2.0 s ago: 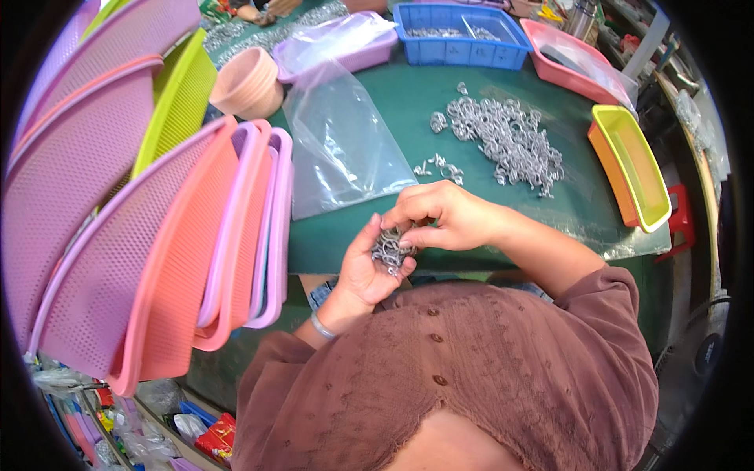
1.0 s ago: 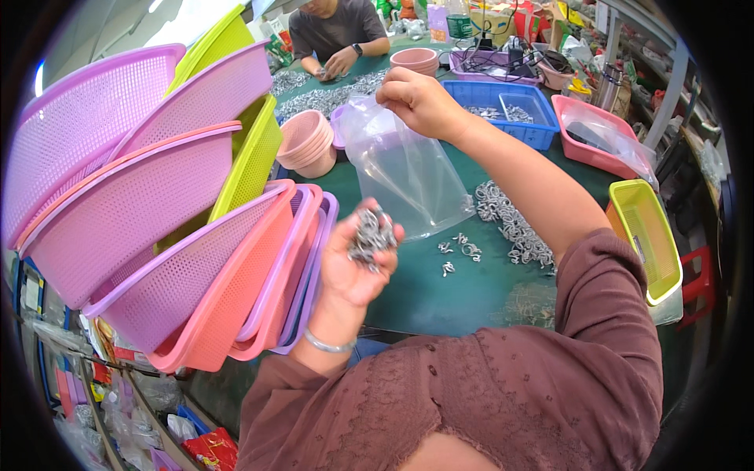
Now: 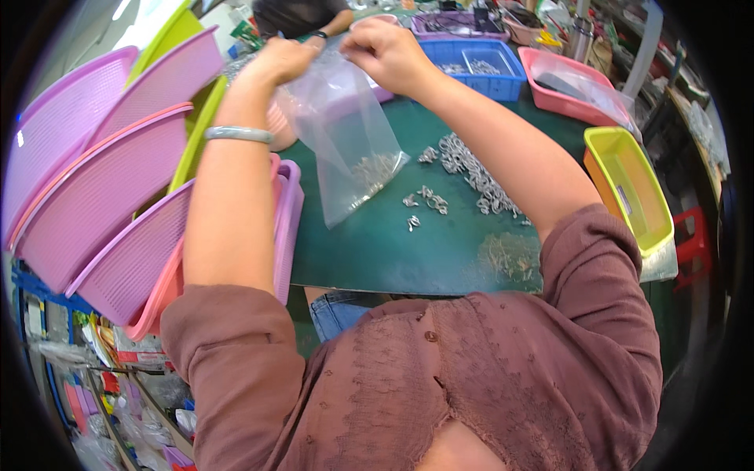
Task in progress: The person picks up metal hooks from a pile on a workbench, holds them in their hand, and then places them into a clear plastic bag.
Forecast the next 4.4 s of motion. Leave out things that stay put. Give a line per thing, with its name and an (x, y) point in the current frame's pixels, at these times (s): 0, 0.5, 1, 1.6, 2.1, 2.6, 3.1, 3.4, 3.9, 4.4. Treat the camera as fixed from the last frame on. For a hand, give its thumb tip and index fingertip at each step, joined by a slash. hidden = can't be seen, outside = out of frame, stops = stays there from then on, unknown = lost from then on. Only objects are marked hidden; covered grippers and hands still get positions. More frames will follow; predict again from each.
bunch of metal hooks: (413, 223) (413, 223) (412, 221) (409, 208) (413, 217) (404, 234) (404, 232) (404, 232) (399, 234) (397, 233)
left hand: (320, 58)/(307, 56) (360, 145)/(367, 130) (412, 229)/(413, 214) (405, 212)/(419, 205) (403, 209)/(422, 207) (413, 219)/(422, 217) (414, 212)/(422, 214) (416, 218)/(422, 210) (407, 218)/(414, 215) (399, 211)/(414, 213)
right hand: (347, 53)/(346, 47) (411, 76)/(392, 45) (449, 211)/(449, 202) (443, 203)/(440, 207) (443, 201)/(439, 206) (444, 196)/(441, 187) (430, 216)/(425, 209) (437, 196)/(427, 179) (440, 198)/(438, 189) (428, 216)/(422, 188)

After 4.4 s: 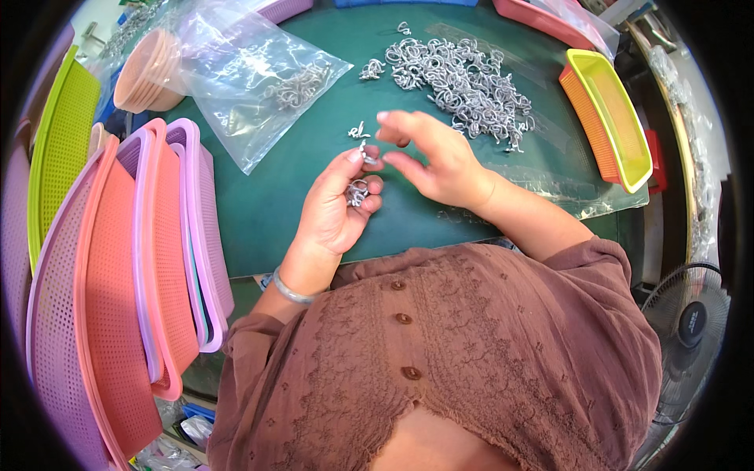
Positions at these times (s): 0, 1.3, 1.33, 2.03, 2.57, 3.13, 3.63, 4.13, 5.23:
bunch of metal hooks: (357, 192) (411, 178) (415, 179) (427, 184) (436, 173) (418, 174) (418, 178) (418, 175) (430, 183)
left hand: (349, 154)/(369, 153) (407, 141)/(423, 139) (415, 144)/(430, 142) (460, 151)/(458, 150) (464, 177)/(453, 153) (441, 140)/(450, 153) (443, 140)/(452, 157) (430, 120)/(450, 154) (450, 150)/(459, 158)
right hand: (392, 156)/(383, 120) (521, 144)/(526, 137) (520, 146)/(524, 141) (500, 173)/(503, 146) (491, 165)/(486, 147) (480, 160)/(479, 140) (469, 153)/(465, 150) (484, 146)/(477, 141) (512, 156)/(501, 152)

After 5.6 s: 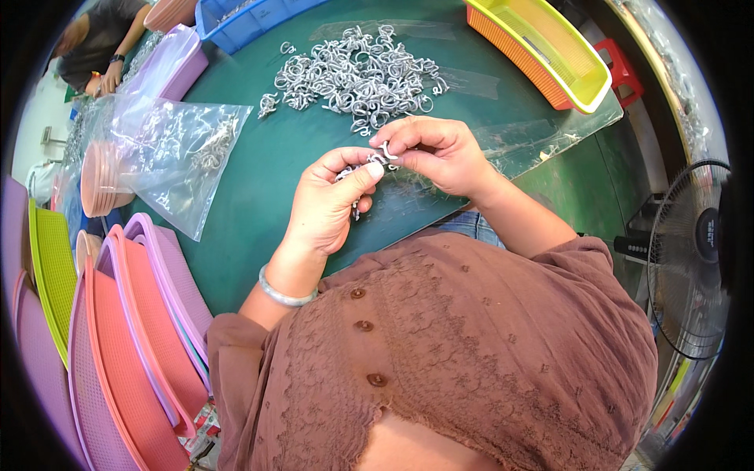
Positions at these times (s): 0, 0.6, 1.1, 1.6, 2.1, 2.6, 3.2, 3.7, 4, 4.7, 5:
bunch of metal hooks: (350, 192) (331, 196) (350, 203) (343, 193) (334, 196) (336, 195) (322, 185) (329, 191) (326, 190) (334, 194) (332, 189)
left hand: (374, 168)/(373, 157) (330, 160)/(329, 161) (355, 162)/(367, 166) (359, 173)/(360, 166) (329, 163)/(338, 158) (332, 157)/(344, 154) (349, 172)/(348, 161) (334, 163)/(339, 160) (313, 157)/(326, 169) (338, 165)/(341, 151) (339, 156)/(341, 145)
right hand: (398, 159)/(395, 157) (403, 158)/(394, 147) (395, 165)/(385, 158) (404, 136)/(400, 124) (378, 132)/(375, 120) (364, 150)/(356, 143) (366, 165)/(363, 155) (400, 122)/(395, 119) (403, 115)/(398, 110) (404, 105)/(398, 100) (396, 91)/(390, 87)

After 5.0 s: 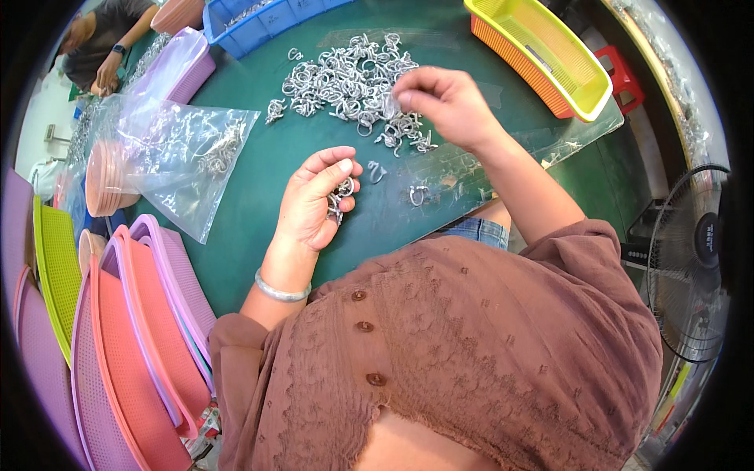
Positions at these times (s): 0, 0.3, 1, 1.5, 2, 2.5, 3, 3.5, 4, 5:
bunch of metal hooks: (339, 198) (340, 207) (350, 213) (342, 212) (307, 207) (335, 212) (325, 207) (335, 213) (333, 214) (330, 193)
left hand: (346, 165)/(348, 154) (348, 173)/(352, 164) (369, 185)/(367, 166) (341, 175)/(347, 172) (285, 172)/(303, 175) (340, 187)/(343, 170) (315, 186)/(329, 165) (336, 177)/(344, 159) (337, 179)/(345, 164) (341, 168)/(346, 156)
right hand: (402, 102)/(396, 98) (419, 144)/(405, 130) (388, 157)/(383, 168) (381, 148)/(378, 171) (362, 190)/(358, 175) (361, 189)/(350, 180) (391, 158)/(387, 150) (382, 172)/(378, 167) (380, 154)/(380, 151) (363, 150)/(357, 154)

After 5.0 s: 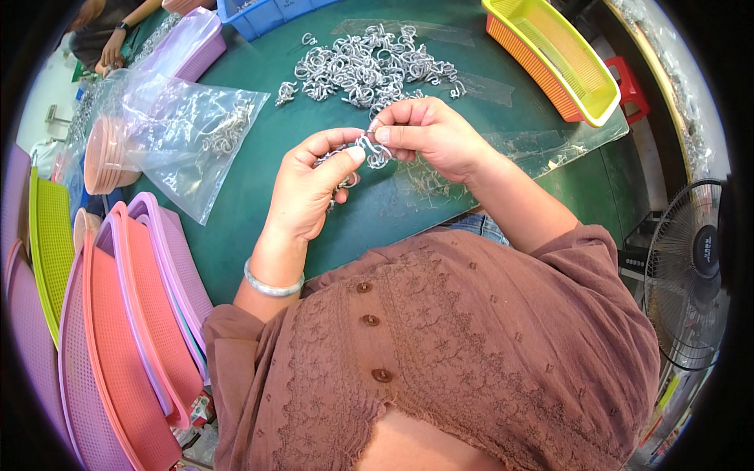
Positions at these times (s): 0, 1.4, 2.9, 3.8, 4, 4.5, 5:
bunch of metal hooks: (339, 174) (332, 179) (326, 171) (328, 172) (327, 172) (330, 169) (248, 155)
left hand: (353, 149)/(358, 138) (337, 141)/(336, 140) (324, 155)/(316, 148) (328, 154)/(320, 146) (328, 157)/(319, 149) (314, 149)/(318, 138) (211, 129)/(225, 123)
right hand: (377, 133)/(371, 137) (361, 139)/(354, 145) (376, 148)/(371, 138) (380, 145)/(377, 102) (378, 147)/(375, 106) (370, 151)/(357, 121) (270, 125)/(253, 115)

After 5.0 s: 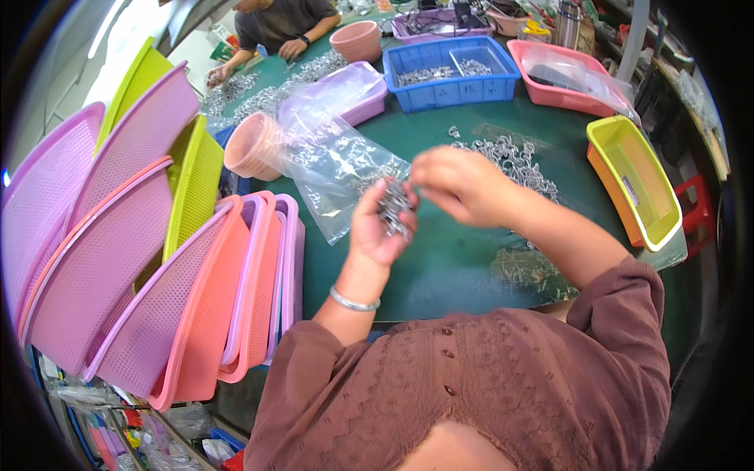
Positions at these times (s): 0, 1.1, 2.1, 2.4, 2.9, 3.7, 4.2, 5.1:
clear plastic bag: (336, 171) (342, 170) (359, 175) stops
bunch of metal hooks: (394, 207) (309, 126) (373, 183) stops
metal hook: hidden hidden (514, 238) (502, 233) (481, 235) (471, 234) (463, 228) (465, 237)
metal hook: hidden hidden (519, 236) (506, 230) (491, 233) (483, 228) (499, 216) (495, 225)
left hand: (376, 176)/(388, 177) (328, 112)/(332, 120) (503, 231)/(500, 226) (500, 238)/(501, 231) (471, 237)/(477, 238) (462, 228)/(470, 233) (455, 221)/(463, 227) (462, 227)/(469, 226)
right hand: (426, 195)/(418, 182) (387, 220)/(376, 195) (524, 247)/(525, 237) (510, 241)/(512, 225) (491, 242)/(494, 230) (487, 235)/(482, 221) (508, 219)/(492, 217) (503, 230)/(487, 223)

